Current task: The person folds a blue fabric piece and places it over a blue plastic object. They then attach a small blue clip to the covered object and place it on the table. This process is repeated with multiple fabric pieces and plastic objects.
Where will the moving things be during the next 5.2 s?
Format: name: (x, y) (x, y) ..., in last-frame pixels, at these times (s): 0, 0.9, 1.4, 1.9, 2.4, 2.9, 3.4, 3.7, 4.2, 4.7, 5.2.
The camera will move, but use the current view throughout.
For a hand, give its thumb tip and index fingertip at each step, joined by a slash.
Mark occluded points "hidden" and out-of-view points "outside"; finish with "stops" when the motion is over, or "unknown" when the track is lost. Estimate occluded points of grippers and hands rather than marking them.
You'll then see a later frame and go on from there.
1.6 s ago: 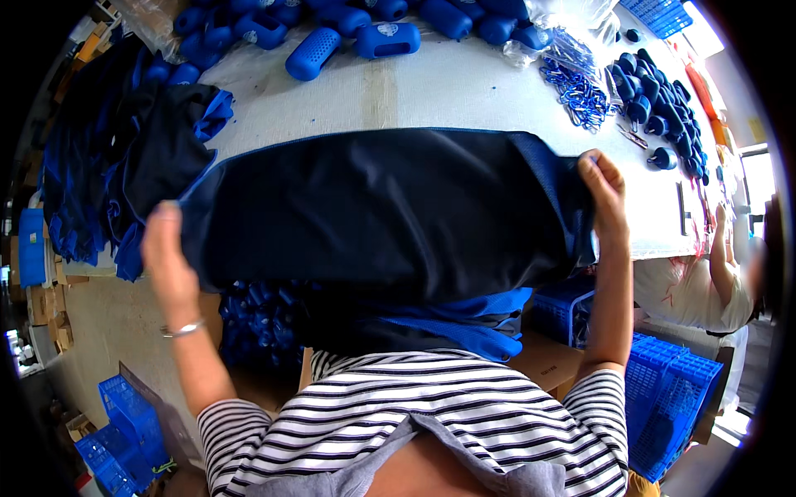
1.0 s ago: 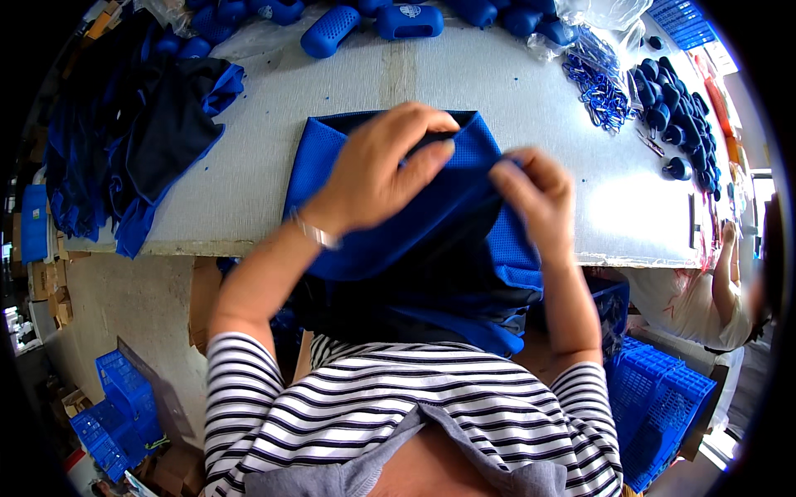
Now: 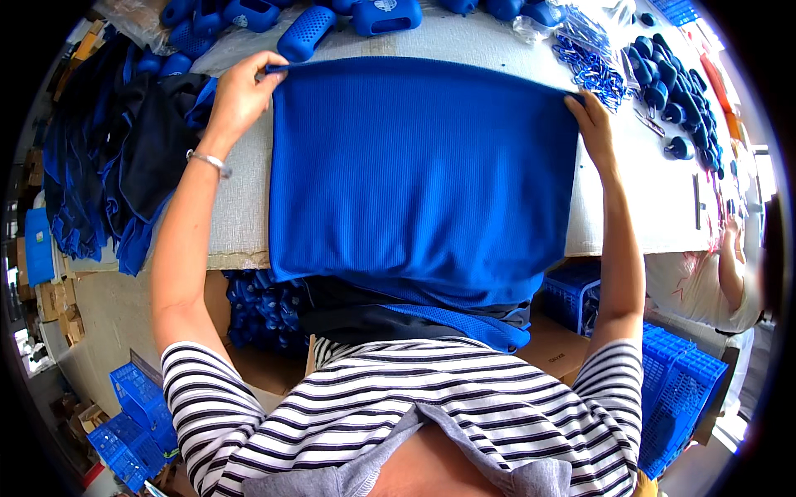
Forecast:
blue and black fabric towel: (423, 174) (422, 216) (428, 189) (452, 169) (458, 165) (458, 131) (473, 128) (472, 136) (482, 128) (447, 180) (476, 175)
blue perforated silicone case: (386, 15) (386, 15) (386, 15) (386, 15) (386, 15) (386, 15) (386, 15) (387, 12) (411, 90) (410, 130) (462, 130)
left hand: (278, 77)/(280, 70) (277, 260)/(281, 251) (291, 214)/(286, 193) (396, 235)/(406, 243) (444, 213)/(456, 190) (460, 171)/(459, 144) (470, 104)/(475, 90) (409, 38)/(400, 25) (386, 87)/(384, 74) (426, 164)/(443, 147) (454, 194)/(446, 197)
right hand: (569, 96)/(571, 97) (569, 257)/(570, 245) (570, 174)/(583, 170) (423, 259)/(416, 224) (475, 163)/(480, 151) (477, 147)/(481, 134) (457, 148)/(480, 125) (468, 140)/(491, 130) (484, 133)/(491, 124) (428, 151)/(449, 144) (493, 130)/(462, 125)

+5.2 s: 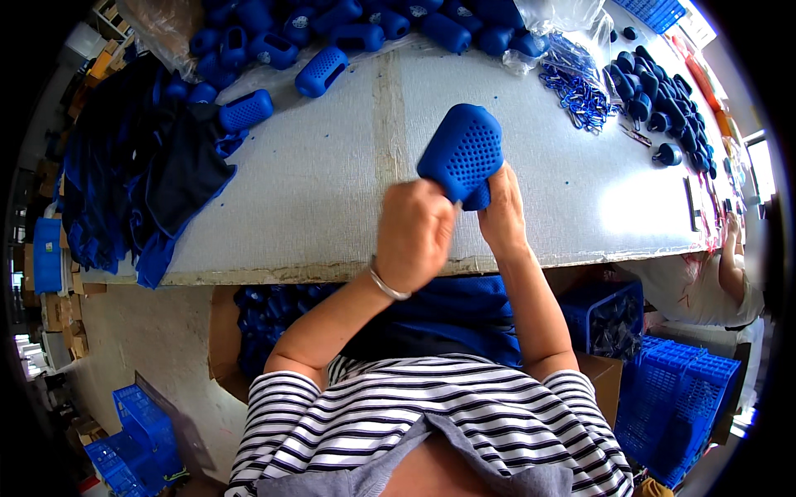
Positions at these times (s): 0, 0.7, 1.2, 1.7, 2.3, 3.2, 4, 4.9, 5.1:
blue and black fabric towel: (476, 195) (430, 159) (433, 148) hidden hidden hidden hidden hidden hidden
blue perforated silicone case: (460, 152) (427, 158) (432, 148) (430, 168) (435, 185) (493, 223) (659, 142) stops
small blue carabiner clip: hidden hidden hidden (584, 114) (516, 136) (532, 194) hidden hidden hidden
left hand: (457, 210)/(450, 211) (419, 154)/(415, 137) (411, 137)/(408, 114) (411, 189)/(432, 146) (453, 210)/(439, 152) (465, 212)/(469, 178) (547, 289)/(480, 80) (299, 415)/(128, 242) (272, 378)/(141, 247)
right hand: (489, 154)/(462, 152) (441, 182)/(439, 157) (439, 155)/(448, 137) (576, 113)/(578, 105) (507, 151)/(518, 141) (553, 199)/(542, 176) (704, 231)/(693, 189) (699, 359)/(699, 302) (692, 337)/(686, 290)

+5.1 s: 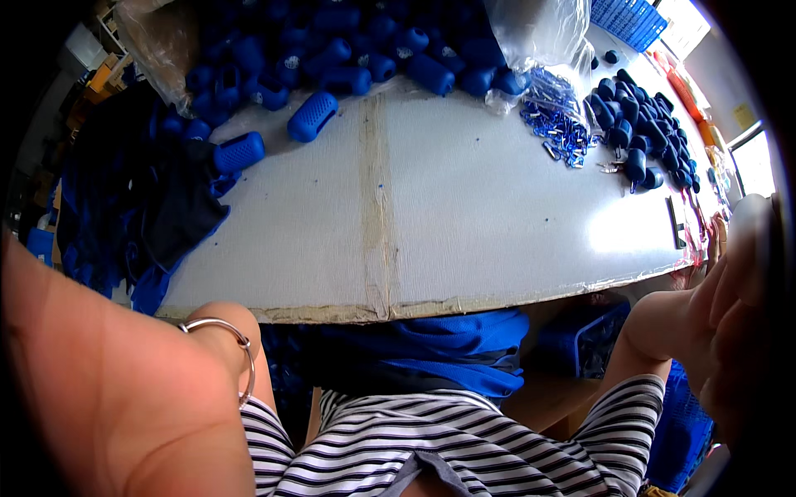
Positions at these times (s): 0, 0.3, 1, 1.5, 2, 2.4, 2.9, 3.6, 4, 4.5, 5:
blue and black fabric towel: hidden hidden (463, 345) (467, 302) (517, 292) (447, 302) (515, 273) (470, 228) (470, 228) (470, 228) (466, 222)
left hand: (296, 420)/(204, 344) (291, 319)/(257, 285) (409, 351)/(419, 333) (303, 384)/(232, 317) outside/(64, 376) (176, 492)/(105, 361) (362, 283)/(373, 272) (217, 397)/(185, 322) (212, 426)/(161, 375) (183, 412)/(128, 410) (364, 200)/(354, 192)
right hand: (648, 371)/(640, 332) (566, 290)/(560, 275) (511, 366)/(514, 356) (603, 245)/(604, 243) (542, 256)/(546, 257) (541, 249)/(543, 250) (672, 206)/(661, 188) (622, 319)/(616, 304) (644, 358)/(632, 341) (628, 374)/(614, 350) (533, 168)/(537, 160)

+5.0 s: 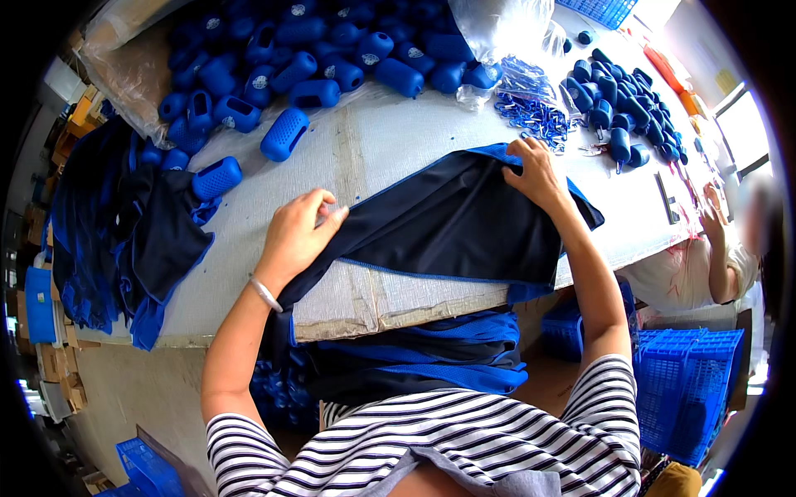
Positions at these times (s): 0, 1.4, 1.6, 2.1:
blue and black fabric towel: (448, 224) (465, 271) (375, 298) (371, 280)
left hand: (341, 214)/(330, 207) (264, 332)/(267, 323) (139, 330)/(147, 321) (135, 266)/(135, 278)
right hand: (512, 160)/(515, 152) (624, 186)/(618, 178) (575, 296)/(570, 282) (573, 172)/(573, 170)

